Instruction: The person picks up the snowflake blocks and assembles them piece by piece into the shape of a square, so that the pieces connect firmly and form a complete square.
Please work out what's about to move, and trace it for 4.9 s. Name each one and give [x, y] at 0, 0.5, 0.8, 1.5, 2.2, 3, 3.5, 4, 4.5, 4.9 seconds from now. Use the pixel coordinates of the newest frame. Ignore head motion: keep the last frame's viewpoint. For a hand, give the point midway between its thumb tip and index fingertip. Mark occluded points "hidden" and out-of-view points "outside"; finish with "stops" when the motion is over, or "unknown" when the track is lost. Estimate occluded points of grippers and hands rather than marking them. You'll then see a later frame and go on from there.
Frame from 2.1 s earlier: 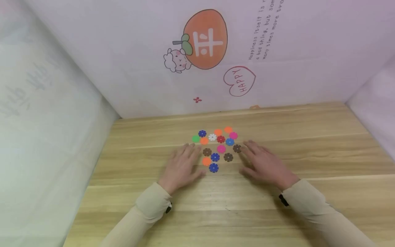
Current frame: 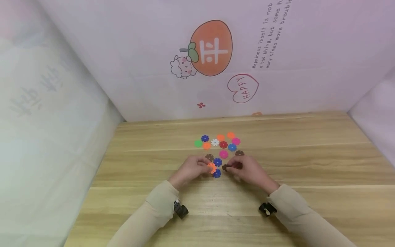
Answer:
orange snowflake block: [212, 167] [213, 170] [212, 171] [210, 170] [203, 168] [203, 169] [206, 170] [206, 173] [207, 173] [200, 171]
brown snowflake block: [226, 167] [221, 170] [221, 171] [216, 170] [209, 168] [211, 169] [214, 170] [214, 173] [214, 174] [207, 170]
left hand: [216, 168] [217, 170] [217, 171] [215, 170] [208, 168] [208, 169] [210, 170] [211, 172] [212, 173] [205, 170]
right hand: [231, 170] [228, 173] [227, 174] [222, 173] [221, 176] [227, 172] [228, 171] [225, 173] [225, 173] [229, 167]

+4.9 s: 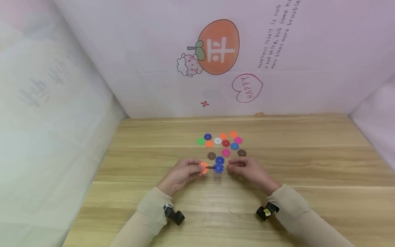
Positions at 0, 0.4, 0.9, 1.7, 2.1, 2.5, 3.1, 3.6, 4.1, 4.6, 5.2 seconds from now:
dark blue snowflake block: [220, 161] [220, 161] [221, 160] [227, 169] [226, 169] [226, 169] [225, 171] [226, 168] [222, 167] [223, 168] [223, 159]
right hand: [232, 166] [227, 160] [225, 161] [232, 171] [231, 171] [230, 172] [228, 173] [228, 170] [243, 162] [247, 152] [246, 158]

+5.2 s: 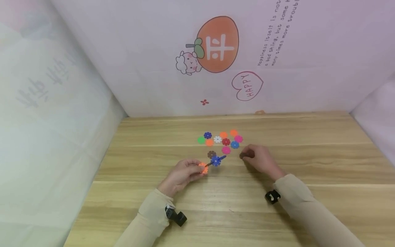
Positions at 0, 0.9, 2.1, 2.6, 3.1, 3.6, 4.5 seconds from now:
orange snowflake block: [203, 168] [209, 167] [211, 168] [211, 170] [212, 170] [213, 175] [210, 180]
brown snowflake block: [209, 165] [210, 160] [211, 160] [212, 162] [213, 162] [212, 168] [209, 173]
dark blue snowflake block: [216, 161] [211, 152] [211, 152] [212, 154] [213, 154] [212, 160] [209, 164]
dark blue snowflake block: [223, 158] [212, 145] [211, 144] [213, 146] [214, 146] [212, 152] [208, 156]
brown snowflake block: [243, 156] [227, 166] [221, 170] [220, 170] [219, 170] [220, 174] [218, 180]
left hand: [208, 168] [213, 167] [215, 167] [215, 170] [215, 170] [216, 165] [212, 165]
right hand: [246, 157] [231, 169] [225, 173] [224, 172] [223, 172] [225, 176] [237, 162]

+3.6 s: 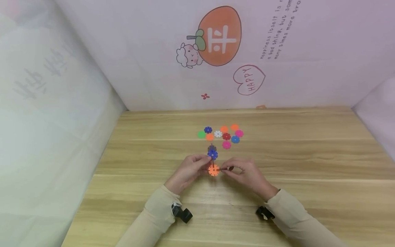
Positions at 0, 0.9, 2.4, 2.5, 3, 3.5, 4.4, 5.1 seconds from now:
pink snowflake block: [226, 145] [226, 145] [232, 164] [232, 166] [229, 172] [227, 175] [225, 175] [224, 175]
right hand: [226, 171] [238, 157] [235, 163] [236, 166] [233, 172] [231, 174] [228, 174] [227, 174]

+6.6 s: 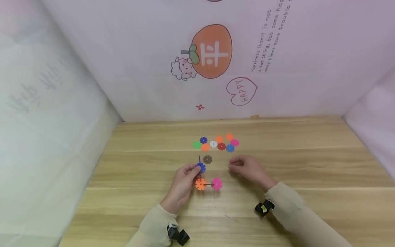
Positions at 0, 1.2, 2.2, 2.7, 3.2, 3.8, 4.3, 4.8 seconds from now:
orange snowflake block: [201, 184] [201, 186] [203, 192] [203, 195] [202, 197] [205, 198] [209, 200] [208, 202]
brown snowflake block: [201, 176] [201, 178] [204, 184] [205, 187] [205, 189] [206, 191] [209, 194] [208, 194]
dark blue snowflake block: [201, 167] [201, 169] [206, 175] [208, 178] [208, 180] [208, 182] [209, 185] [208, 185]
dark blue snowflake block: [200, 159] [200, 161] [207, 166] [209, 169] [209, 172] [209, 174] [209, 177] [208, 178]
brown snowflake block: [209, 185] [208, 186] [211, 194] [211, 198] [210, 201] [213, 200] [216, 202] [216, 203]
pink snowflake block: [217, 184] [216, 186] [219, 196] [218, 200] [218, 204] [220, 201] [224, 202] [224, 203]
brown snowflake block: [207, 159] [210, 162] [211, 159] [211, 162] [210, 164] [208, 167] [207, 169] [206, 170]
left hand: [204, 168] [204, 169] [210, 174] [212, 176] [213, 179] [211, 182] [210, 183] [209, 169]
right hand: [233, 165] [214, 163] [215, 156] [214, 158] [212, 162] [211, 164] [211, 169] [212, 169]

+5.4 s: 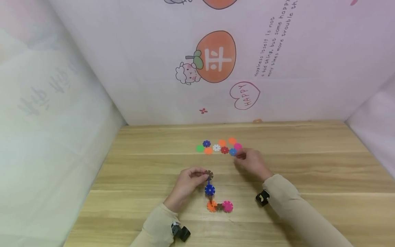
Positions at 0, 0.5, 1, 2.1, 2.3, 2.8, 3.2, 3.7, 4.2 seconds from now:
light blue snowflake block: [233, 152] [232, 150] [232, 153] [223, 175] [221, 176] [220, 176] [219, 179] stops
right hand: [239, 159] [236, 151] [234, 155] [227, 178] [225, 179] [224, 180] [223, 182] [229, 175] [232, 157]

